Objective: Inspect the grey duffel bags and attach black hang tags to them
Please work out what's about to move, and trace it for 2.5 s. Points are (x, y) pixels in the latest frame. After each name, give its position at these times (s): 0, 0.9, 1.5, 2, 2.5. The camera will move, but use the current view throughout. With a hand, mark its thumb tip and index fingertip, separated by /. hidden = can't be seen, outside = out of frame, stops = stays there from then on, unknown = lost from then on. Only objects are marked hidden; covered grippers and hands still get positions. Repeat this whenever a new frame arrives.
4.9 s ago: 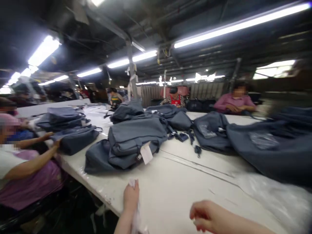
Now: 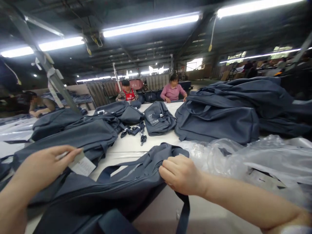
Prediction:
grey duffel bag: (117, 195) (124, 216) (115, 197) (132, 188) (146, 201)
white cloth: (62, 155) (138, 178) (12, 228) hidden hidden
left hand: (92, 149)/(88, 152) (147, 192)/(144, 189) (43, 209)/(42, 214) (86, 188)/(79, 166) (124, 164)/(122, 178)
right hand: (162, 170)/(165, 174) (166, 183)/(152, 178) (151, 165)/(152, 162) unknown

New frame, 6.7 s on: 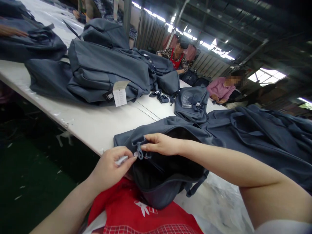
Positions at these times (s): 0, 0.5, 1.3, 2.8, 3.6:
grey duffel bag: (163, 159) (164, 161) (166, 158) (160, 149) (169, 153)
white cloth: (122, 160) (122, 158) (109, 166) (114, 163) hidden
left hand: (135, 159)/(135, 162) (133, 153)/(133, 151) (119, 160)/(119, 164) (122, 157)/(122, 160) (154, 146)/(155, 128)
right hand: (140, 149)/(138, 149) (148, 166)/(145, 162) (135, 158)/(139, 161) (126, 155)/(129, 156) (158, 169)/(160, 161)

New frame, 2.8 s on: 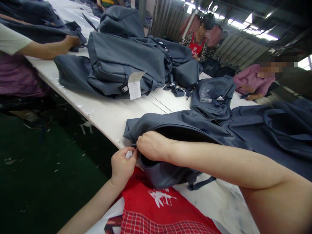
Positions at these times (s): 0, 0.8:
grey duffel bag: (175, 146) (186, 151)
left hand: (136, 149)/(136, 153) (170, 142)/(172, 124)
right hand: (141, 148)/(143, 150) (173, 166)/(175, 158)

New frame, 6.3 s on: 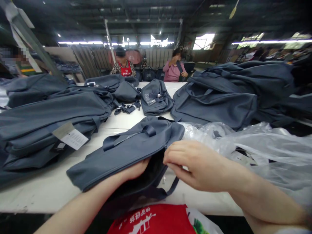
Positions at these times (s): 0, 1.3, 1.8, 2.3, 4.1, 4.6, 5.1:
grey duffel bag: (129, 162) (130, 157) (128, 154) (131, 140) (122, 145) stops
left hand: (153, 156)/(153, 152) (78, 181)/(74, 169) (99, 169)/(84, 151) unknown
right hand: (172, 163)/(166, 166) (158, 127)/(162, 126) (154, 128)/(156, 126) (171, 127)/(169, 120) (250, 163)/(245, 162) (246, 154)/(250, 157) (242, 187)/(245, 193)

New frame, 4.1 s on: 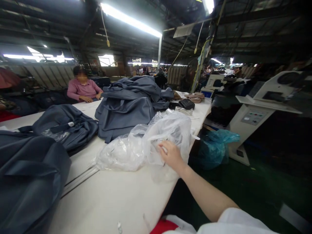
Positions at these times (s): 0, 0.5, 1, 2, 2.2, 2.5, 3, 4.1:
black and white hang tag set: hidden hidden (153, 195) (123, 218) (128, 204) (132, 205) (124, 199) (114, 209)
right hand: (159, 148)/(158, 149) (160, 139)/(162, 139) (158, 177)/(162, 178) (114, 204)/(114, 201) (123, 195)/(122, 191) (122, 197)/(121, 193) (126, 185)/(125, 181) (118, 209)/(109, 210)

